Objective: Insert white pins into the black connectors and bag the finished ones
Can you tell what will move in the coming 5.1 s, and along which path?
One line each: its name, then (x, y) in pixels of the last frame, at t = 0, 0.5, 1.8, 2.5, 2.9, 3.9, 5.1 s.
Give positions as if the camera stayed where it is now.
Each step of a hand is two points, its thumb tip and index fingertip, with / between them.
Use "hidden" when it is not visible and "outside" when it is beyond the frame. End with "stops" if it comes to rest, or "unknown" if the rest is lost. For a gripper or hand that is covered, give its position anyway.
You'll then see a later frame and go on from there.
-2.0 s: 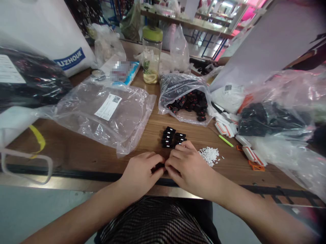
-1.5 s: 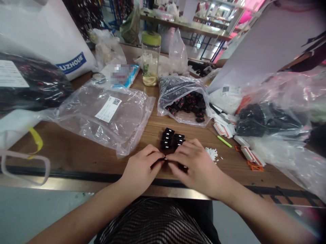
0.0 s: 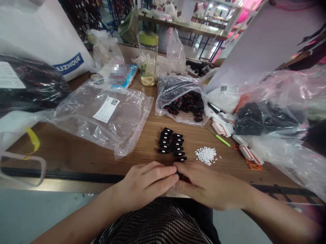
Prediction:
small black connector: (179, 176) (160, 166) (161, 164) (161, 164) (161, 164) (161, 164) (157, 166)
left hand: (167, 182)/(177, 179) (161, 169)/(163, 163) (160, 167)/(163, 161) (160, 167)/(163, 161) (161, 166)/(163, 161) (160, 166)/(163, 161) (158, 166)/(158, 167)
right hand: (172, 184)/(176, 185) (201, 146)/(200, 152) (206, 141)/(204, 147) (206, 142)/(205, 144) (207, 140)/(205, 143) (206, 139)/(206, 141) (163, 166)/(169, 172)

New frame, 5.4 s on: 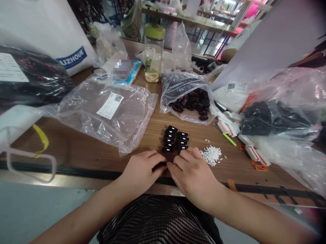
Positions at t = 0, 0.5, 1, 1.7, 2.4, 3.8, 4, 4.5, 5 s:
right hand: (169, 169)/(171, 172) (210, 139)/(210, 141) (214, 140)/(210, 141) (184, 156)/(186, 162) (168, 165)/(170, 170) (167, 163)/(172, 171) (167, 162)/(171, 169) (168, 162)/(171, 167) (168, 162)/(169, 166)

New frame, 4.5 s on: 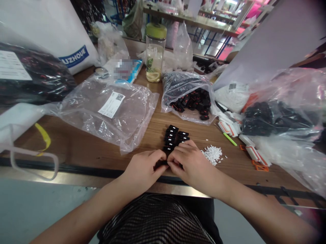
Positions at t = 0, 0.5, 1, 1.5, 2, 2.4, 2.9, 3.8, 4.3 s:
small black connector: (163, 163) (163, 162) (164, 162) (166, 160) (167, 155) stops
small black connector: hidden hidden hidden hidden (206, 116) (205, 114) (174, 180) (170, 168) (169, 169)
left hand: (163, 164)/(164, 164) (164, 164)/(163, 163) (163, 165)/(164, 163) (163, 162)/(165, 161) (165, 157)/(166, 155) (167, 156)/(167, 153) (172, 178)/(181, 173) (166, 172)/(173, 165) (167, 172)/(168, 169)
right hand: (169, 161)/(172, 166) (169, 161)/(170, 164) (171, 165)/(170, 167) (174, 161)/(171, 161) (202, 117)/(207, 115) (201, 118)/(206, 110) (182, 178)/(173, 145) (211, 139)/(210, 141) (201, 145)/(199, 148)

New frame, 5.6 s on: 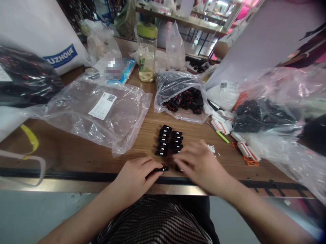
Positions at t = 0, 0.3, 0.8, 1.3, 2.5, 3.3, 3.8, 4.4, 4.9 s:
small black connector: (162, 169) (163, 168) (163, 168) (163, 169) (157, 170) (157, 170) (161, 162) (160, 158) (160, 159)
left hand: (160, 171)/(162, 170) (160, 171)/(162, 168) (160, 171)/(162, 169) (159, 171)/(162, 169) (158, 172)/(159, 172) (158, 171)/(159, 170) (157, 165)/(160, 162) (155, 163)/(157, 160) (155, 162)/(156, 159)
right hand: (179, 157)/(176, 161) (210, 142)/(209, 146) (206, 135)/(207, 138) (206, 135)/(206, 140) (165, 168)/(167, 173) (165, 173)/(169, 177) (195, 125)/(193, 127) (200, 113)/(199, 112) (199, 120)/(195, 114)

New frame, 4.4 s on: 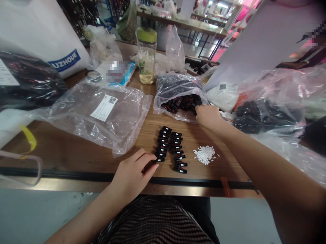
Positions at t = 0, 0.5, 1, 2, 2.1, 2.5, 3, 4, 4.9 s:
small black connector: hidden (195, 120) (190, 126) (161, 175) (161, 174) (161, 172) (161, 172) (156, 176) (162, 172)
left hand: (154, 164)/(156, 161) (154, 163)/(155, 160) (154, 163)/(157, 160) (159, 176)/(164, 172) (159, 177)/(164, 171) (159, 176)/(163, 170) (157, 175)/(160, 172) (157, 176)/(159, 174) (159, 176)/(162, 173)
right hand: (199, 114)/(199, 114) (198, 122)/(195, 116) (191, 130)/(188, 124) (203, 146)/(202, 151) (203, 145)/(203, 151) (200, 145)/(198, 148) (198, 146)/(198, 150) (165, 176)/(166, 180) (210, 144)/(209, 146)

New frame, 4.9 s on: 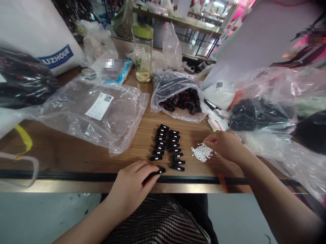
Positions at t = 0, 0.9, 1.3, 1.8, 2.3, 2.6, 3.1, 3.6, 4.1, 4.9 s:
small black connector: (160, 171) (160, 171) (160, 171) (160, 171) (156, 174) (154, 174) (154, 174) (155, 174) (158, 164) hidden
small black connector: hidden hidden hidden hidden hidden hidden hidden hidden (195, 111) (169, 171)
left hand: (157, 174)/(159, 171) (157, 174)/(160, 171) (156, 174)/(159, 172) (157, 174)/(160, 172) (156, 174)/(156, 173) (155, 174)/(156, 174) (153, 174)/(154, 175) (153, 174)/(156, 173) (153, 170)/(157, 165) (161, 178)/(162, 165)
right hand: (207, 141)/(206, 144) (205, 141)/(203, 145) (206, 140)/(208, 145) (205, 141)/(204, 143) (163, 173)/(165, 177) (161, 169)/(163, 175) (160, 173)/(163, 178) (160, 176)/(162, 179) (195, 112)/(194, 108) (170, 178)/(168, 149)

